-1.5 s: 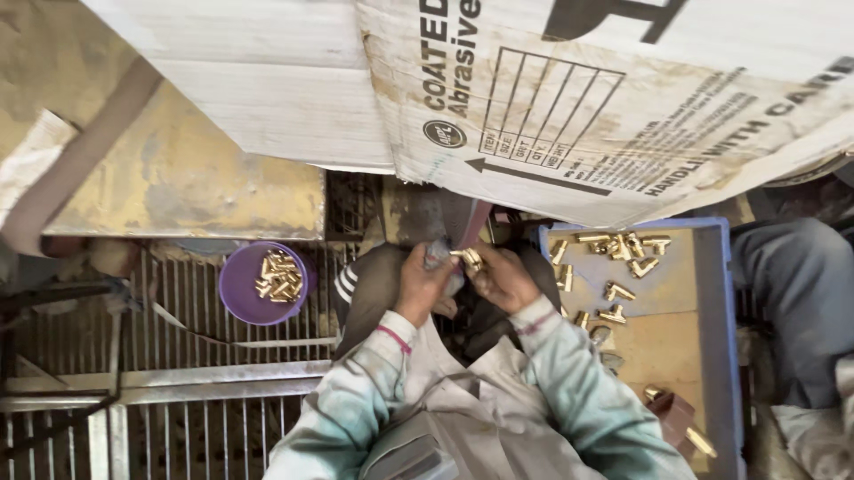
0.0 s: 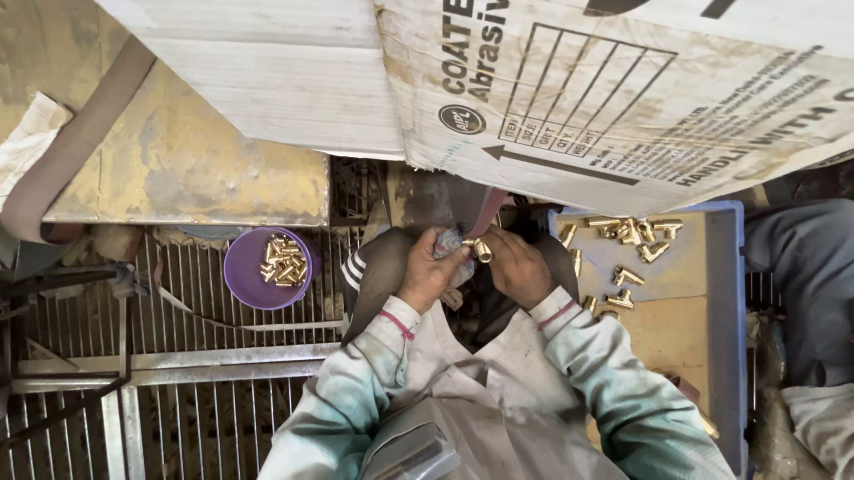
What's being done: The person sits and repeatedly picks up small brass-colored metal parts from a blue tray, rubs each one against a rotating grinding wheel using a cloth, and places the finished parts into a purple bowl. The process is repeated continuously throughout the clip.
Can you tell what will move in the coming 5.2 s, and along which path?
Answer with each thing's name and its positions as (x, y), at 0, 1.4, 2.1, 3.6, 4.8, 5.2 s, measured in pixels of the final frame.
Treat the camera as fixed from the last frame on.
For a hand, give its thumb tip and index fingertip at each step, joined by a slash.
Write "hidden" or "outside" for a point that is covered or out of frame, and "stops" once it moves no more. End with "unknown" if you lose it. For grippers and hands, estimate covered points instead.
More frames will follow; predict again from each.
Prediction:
blue-grey cloth: (451, 249) (447, 245) (396, 315) (491, 331) (450, 273) (449, 248)
brass tee fitting: (479, 248) (475, 239) (413, 296) hidden hidden hidden
brass tee fitting: hidden hidden hidden (637, 238) (476, 272) (475, 247)
left hand: (466, 249)/(460, 237) (463, 248)/(454, 240) (406, 309)/(407, 306) (499, 348)/(496, 322) (462, 278)/(457, 262) (463, 250)/(458, 236)
right hand: (493, 253)/(484, 233) (481, 220)/(468, 233) (451, 332)/(450, 308) (656, 242)/(651, 228) (489, 275)/(487, 260) (485, 249)/(480, 235)

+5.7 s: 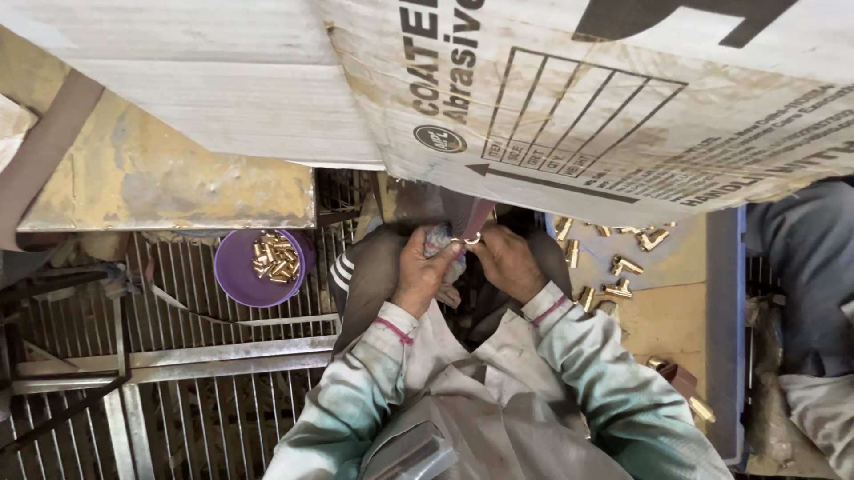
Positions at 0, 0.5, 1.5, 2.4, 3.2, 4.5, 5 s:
blue-grey cloth: (439, 245) (436, 248) (454, 306) (456, 272) (437, 246) (447, 265) (397, 333)
brass tee fitting: (468, 239) (465, 253) (493, 313) (485, 280) (469, 240) (494, 273) (418, 313)
left hand: (457, 244)/(451, 231) (454, 247)/(447, 236) (478, 326)/(462, 287) (469, 278)/(457, 257) (455, 246)/(448, 234) (462, 284)/(442, 249) (406, 328)/(408, 320)
right hand: (471, 246)/(476, 235) (466, 248)/(462, 234) (495, 320)/(495, 298) (506, 286)/(490, 262) (468, 247)/(475, 231) (507, 282)/(513, 264) (453, 349)/(449, 332)

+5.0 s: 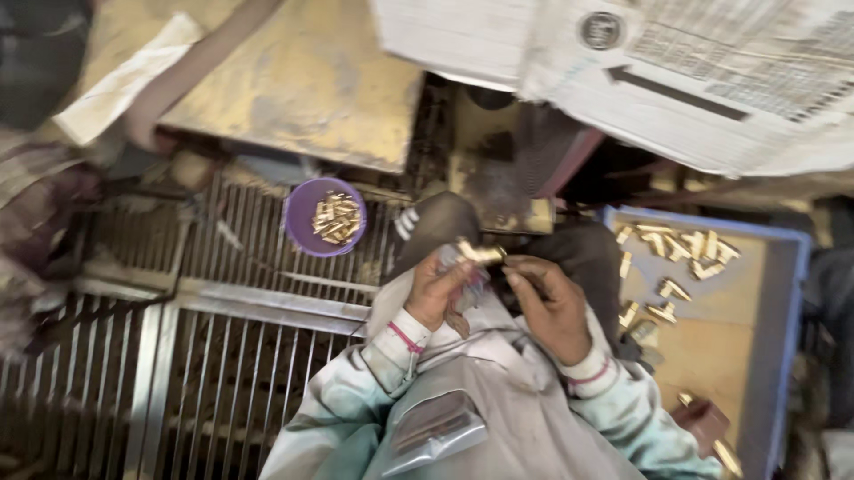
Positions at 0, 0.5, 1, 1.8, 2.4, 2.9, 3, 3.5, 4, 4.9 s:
blue-grey cloth: (456, 267) (416, 234) (425, 228) (453, 240) (497, 262) (514, 252) (514, 247) (521, 212) (514, 206) (509, 201)
brass tee fitting: (654, 231) (654, 231) (654, 231) (665, 282) (529, 269) (538, 268) (536, 262) (537, 224) (532, 224) (527, 232)
left hand: (466, 263)/(469, 258) (430, 244)/(412, 225) (442, 230)/(429, 221) (468, 248)/(464, 234) (506, 274)/(508, 262) (529, 265)/(527, 242) (530, 259)/(528, 240) (534, 216)/(531, 205) (530, 208)/(525, 194) (525, 203)/(522, 187)
right hand: (514, 281)/(515, 265) (562, 276)/(559, 266) (682, 254)/(691, 250) (737, 281)/(681, 291) (549, 279)/(540, 266) (553, 267)/(559, 243) (557, 262)/(562, 236) (561, 220)/(561, 200) (545, 216)/(552, 200) (540, 205)/(532, 202)

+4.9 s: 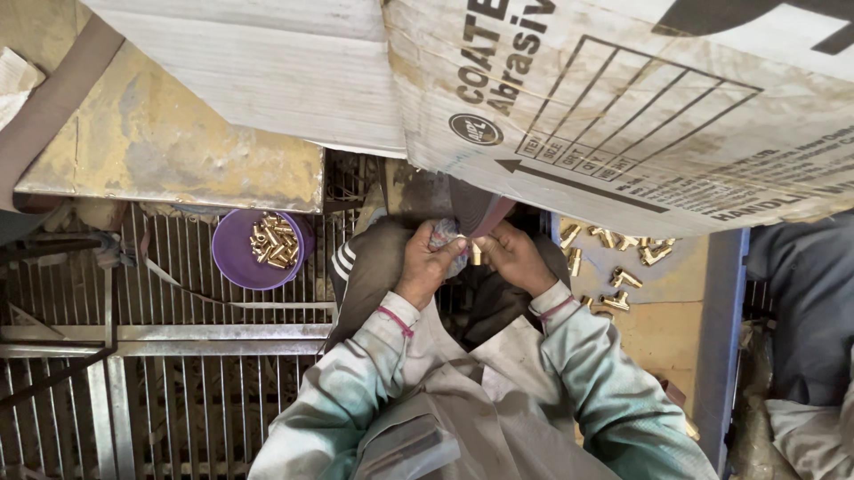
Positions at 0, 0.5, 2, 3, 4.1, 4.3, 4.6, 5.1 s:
blue-grey cloth: (446, 240) (450, 246) (458, 255) (445, 242) (440, 321) (390, 331) (374, 335) (471, 322)
brass tee fitting: (474, 249) (478, 253) (486, 262) (470, 243) (465, 320) (399, 308) hidden hidden
left hand: (463, 241)/(457, 222) (469, 250)/(455, 233) (470, 261)/(467, 244) (461, 243)/(457, 229) (452, 335)/(456, 300) (385, 326)/(392, 314) (372, 328)/(372, 319) (485, 334)/(479, 327)
right hand: (478, 238)/(470, 233) (490, 241)/(477, 253) (505, 268)/(497, 250) (476, 243)/(481, 221) (474, 348)/(489, 338) (449, 345)/(446, 325) (455, 340)/(454, 316) (603, 267)/(618, 260)

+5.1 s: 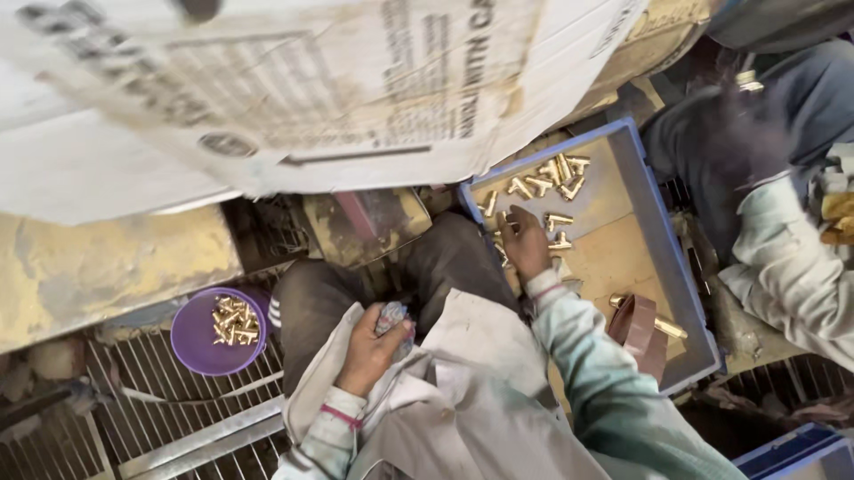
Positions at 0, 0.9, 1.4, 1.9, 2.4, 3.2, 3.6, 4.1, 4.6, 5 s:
blue-grey cloth: (392, 319) (389, 305) (374, 314) (362, 308) (347, 269) (342, 266) (338, 266) (339, 265) (356, 317) (364, 336)
brass tee fitting: hidden (530, 214) (401, 302) (386, 299) (368, 257) (365, 255) (369, 264) (370, 255) (389, 307) (400, 329)
left hand: (408, 324)/(403, 320) (402, 308)/(399, 299) (390, 316)/(384, 299) (377, 310)/(368, 294) (360, 265)/(353, 251) (356, 260)/(348, 251) (354, 260)/(346, 249) (352, 259)/(345, 252) (382, 320)/(358, 289) (387, 337)/(375, 316)
right hand: (501, 219)/(513, 207) (535, 203)/(532, 203) (406, 316)/(400, 286) (397, 300)/(383, 284) (385, 256)/(368, 244) (365, 258)/(360, 243) (367, 254)/(362, 251) (372, 235)/(367, 249) (394, 306)/(384, 289) (407, 304)/(401, 327)

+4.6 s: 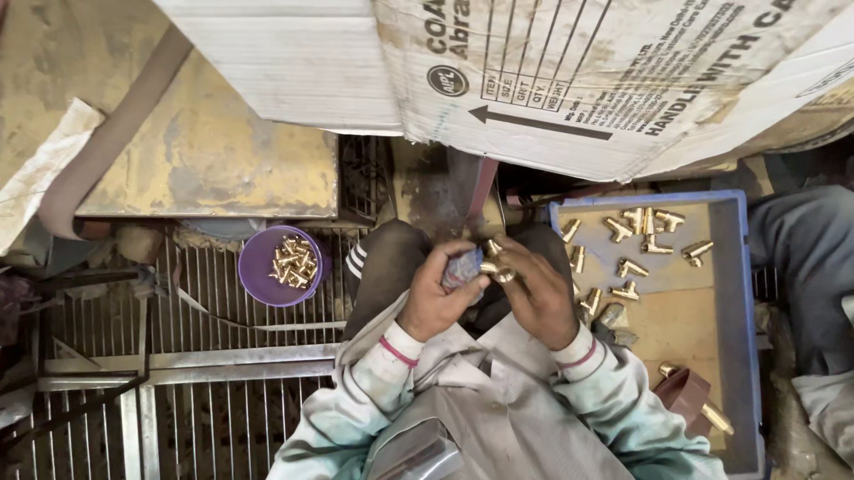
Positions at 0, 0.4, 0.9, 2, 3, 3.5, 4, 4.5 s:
blue-grey cloth: (462, 268) (458, 289) (454, 248) (438, 225) (433, 258) (352, 318) (460, 306) (496, 296)
brass tee fitting: (496, 269) (493, 295) (482, 253) (459, 225) (479, 265) (325, 281) hidden hidden
left hand: (485, 279)/(472, 244) (480, 297)/(474, 276) (467, 253)/(459, 236) (454, 224)/(448, 215) (446, 266)/(440, 234) (334, 305)/(344, 298) (472, 316)/(467, 304) (509, 313)/(506, 298)
right hand: (501, 271)/(501, 251) (508, 275)/(492, 294) (494, 259)/(486, 238) (466, 222)/(466, 212) (488, 281)/(506, 269) (454, 317)/(449, 304) (544, 274)/(547, 265) (587, 234)/(592, 211)

